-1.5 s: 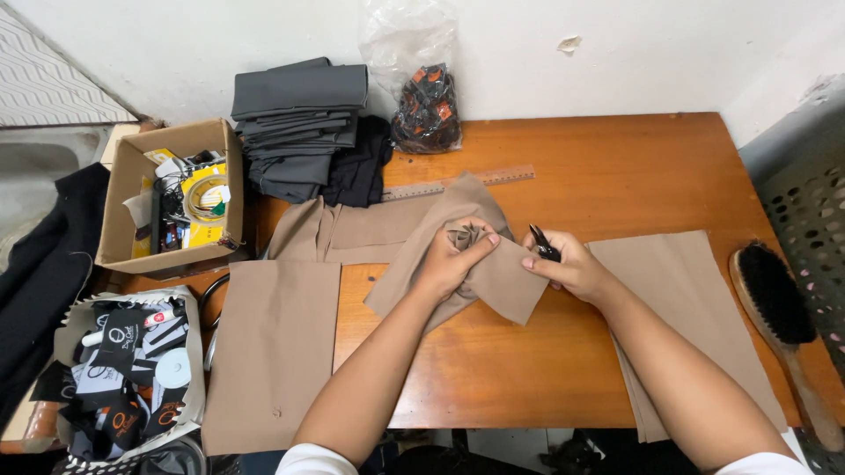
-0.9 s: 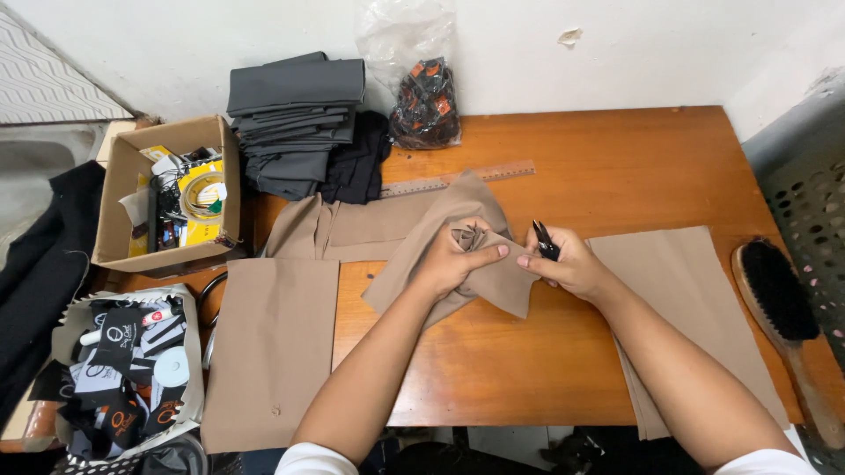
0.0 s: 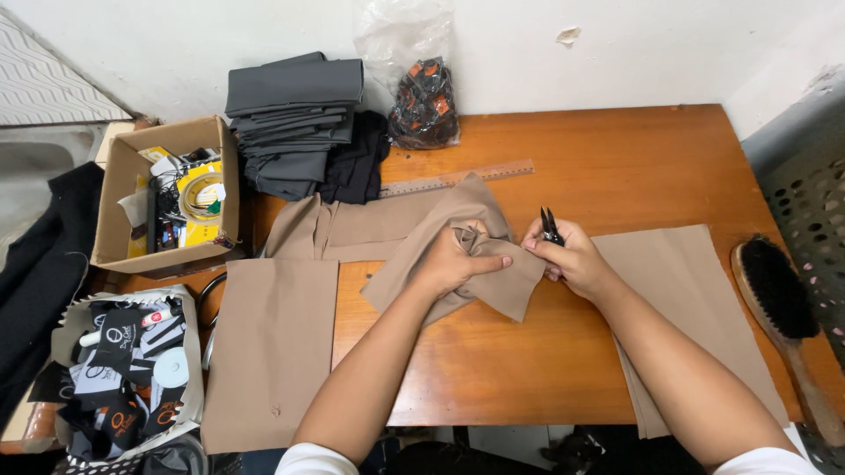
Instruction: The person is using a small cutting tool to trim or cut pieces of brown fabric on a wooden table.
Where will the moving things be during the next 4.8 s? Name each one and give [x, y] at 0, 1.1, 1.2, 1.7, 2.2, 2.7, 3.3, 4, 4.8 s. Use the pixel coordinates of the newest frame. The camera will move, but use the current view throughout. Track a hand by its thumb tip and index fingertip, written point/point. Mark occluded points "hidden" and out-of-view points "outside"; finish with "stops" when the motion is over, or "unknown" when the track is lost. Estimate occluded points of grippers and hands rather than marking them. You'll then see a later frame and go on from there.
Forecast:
black thread snips: [551, 230] [547, 231] [547, 231] [541, 239] [542, 246] [545, 269] [526, 251] [519, 248] [518, 250]
left hand: [507, 262]/[485, 249] [511, 270]/[491, 254] [511, 270]/[491, 255] [511, 273]/[495, 255] [507, 255]/[490, 242] [504, 250]/[496, 237] [509, 255]/[503, 243] stops
right hand: [526, 243]/[525, 240] [519, 244]/[520, 240] [523, 238]/[520, 239] [511, 254]/[510, 244] [541, 220]/[520, 242] [525, 243]/[525, 275] [525, 239]/[526, 277] [521, 243]/[532, 282] [522, 243]/[531, 283]

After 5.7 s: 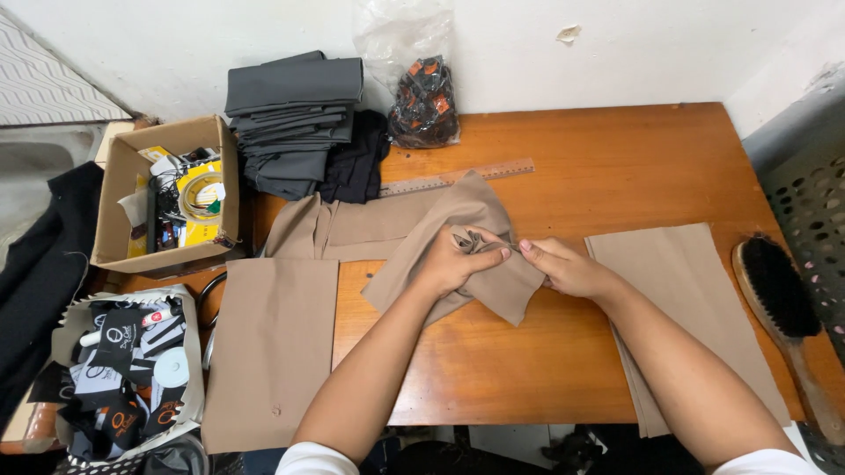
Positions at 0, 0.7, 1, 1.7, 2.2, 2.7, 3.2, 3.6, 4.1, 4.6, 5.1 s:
black thread snips: [518, 248] [517, 248] [515, 248] [516, 249] [516, 250] [516, 250] [542, 256] [545, 240] stops
left hand: [509, 258]/[506, 247] [510, 259]/[507, 248] [509, 259]/[506, 249] [511, 260]/[508, 250] [514, 263]/[508, 253] [514, 263]/[509, 253] [511, 255]/[506, 246] [503, 258]/[489, 236] [504, 268]/[491, 248] [510, 276]/[502, 252] [502, 272]/[497, 253]
right hand: [519, 243]/[524, 285] [519, 239]/[521, 281] [519, 239]/[525, 282] [519, 241]/[524, 284] [520, 235]/[523, 280] [520, 238]/[526, 285] [533, 227]/[528, 265] [520, 264]/[522, 256] [520, 248]/[520, 246] [518, 261]/[518, 252] [516, 254]/[517, 251]

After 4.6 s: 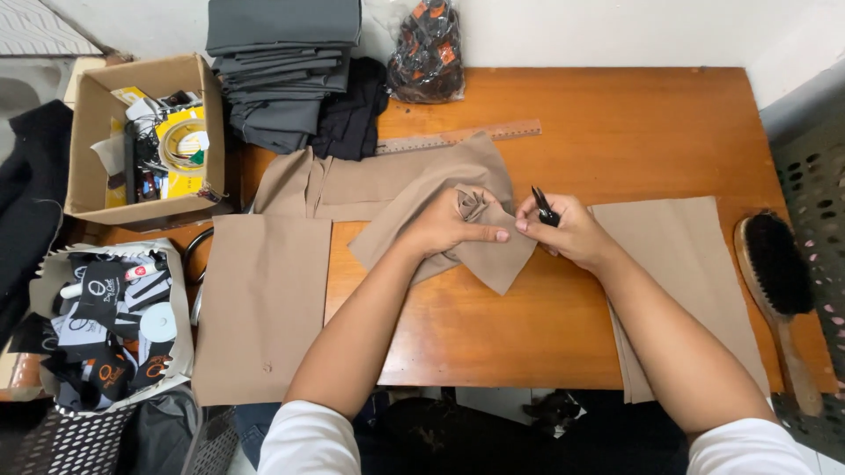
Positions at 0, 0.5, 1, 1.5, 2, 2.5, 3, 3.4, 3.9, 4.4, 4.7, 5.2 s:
black thread snips: [545, 210] [545, 209] [550, 198] [544, 214] [549, 204] [534, 232] [522, 225] [514, 219] [512, 219] [534, 218] [545, 216] [546, 213]
left hand: [512, 243]/[505, 217] [503, 239]/[498, 218] [505, 248]/[502, 222] [507, 253]/[503, 229] [508, 231]/[508, 219] [508, 221]/[505, 210] [508, 219]/[502, 210] [505, 225]/[501, 215] [508, 227]/[503, 217] [507, 223]/[502, 212] [491, 197]/[490, 192] [498, 205]/[474, 195]
right hand: [519, 227]/[520, 219] [518, 220]/[519, 217] [525, 203]/[520, 207] [510, 231]/[510, 217] [517, 215]/[516, 210] [530, 206]/[514, 233] [525, 211]/[509, 235] [521, 209]/[506, 234] [517, 208]/[517, 241] [539, 191]/[523, 225] [521, 235]/[520, 227] [534, 225]/[523, 216]

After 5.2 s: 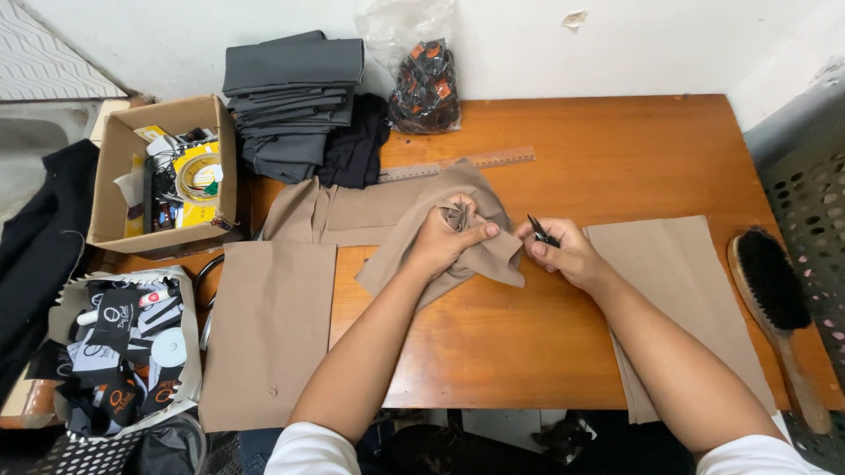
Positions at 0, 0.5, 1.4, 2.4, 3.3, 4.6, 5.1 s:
black thread snips: [541, 234] [547, 232] [545, 226] [531, 257] [519, 250] [511, 249] [510, 249]
left hand: [495, 227]/[471, 218] [508, 253]/[497, 226] [496, 260]/[492, 248] [494, 254]/[492, 241] [496, 256]/[492, 242] stops
right hand: [530, 245]/[520, 237] [514, 248]/[518, 241] [519, 241]/[520, 238] [519, 237]/[533, 272] stops

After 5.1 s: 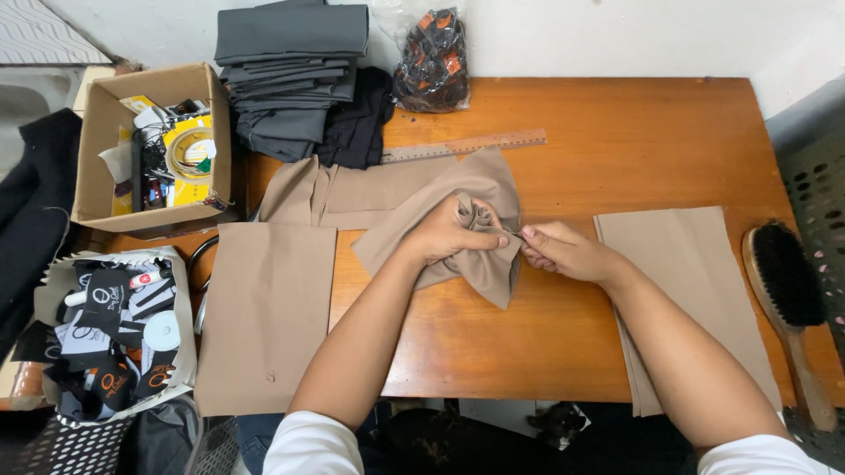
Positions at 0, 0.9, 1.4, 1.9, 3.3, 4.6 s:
black thread snips: [518, 236] [518, 238] [516, 237] [516, 237] [515, 238] [590, 197]
left hand: [506, 248]/[504, 234] [506, 249]/[504, 235] [506, 250]/[504, 235] [506, 251]/[505, 237] [507, 256]/[506, 239] [490, 212]/[486, 187]
right hand: [525, 224]/[540, 256] [525, 224]/[539, 257] [523, 223]/[537, 259] [522, 223]/[535, 256] [522, 221]/[536, 255] [557, 207]/[561, 205]

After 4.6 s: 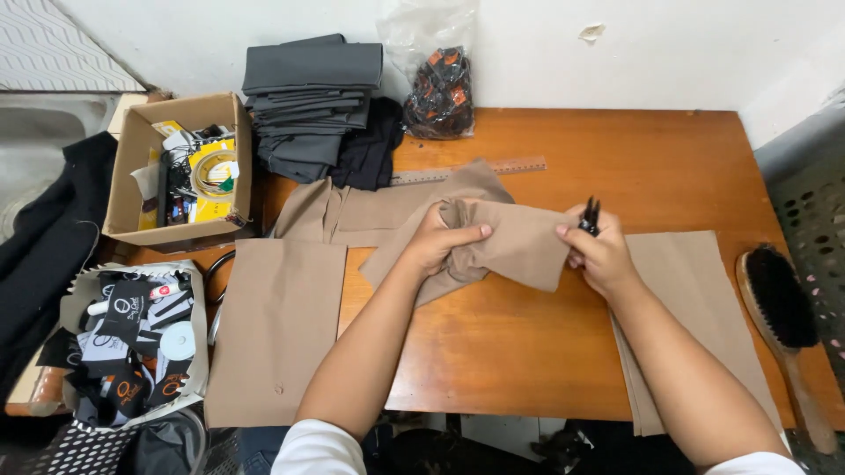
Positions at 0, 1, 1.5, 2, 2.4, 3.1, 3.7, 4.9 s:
black thread snips: [589, 219] [621, 210] [648, 402] [635, 383] [584, 308] [529, 354] outside outside
brown fabric piece: [473, 236] [478, 229] [497, 430] [488, 387] [484, 352] [466, 374] [477, 339] [481, 366]
left hand: [495, 231]/[491, 208] [447, 190]/[450, 180] [407, 377]/[378, 400] [395, 345]/[400, 341] [401, 279]/[380, 250] [447, 300]/[449, 272] [473, 344]/[472, 297] outside/[420, 467]
right hand: [558, 228]/[561, 226] [594, 195]/[599, 194] [614, 397]/[609, 402] [595, 361]/[601, 361] [566, 299]/[570, 281] [510, 355]/[524, 338] [600, 463]/outside outside

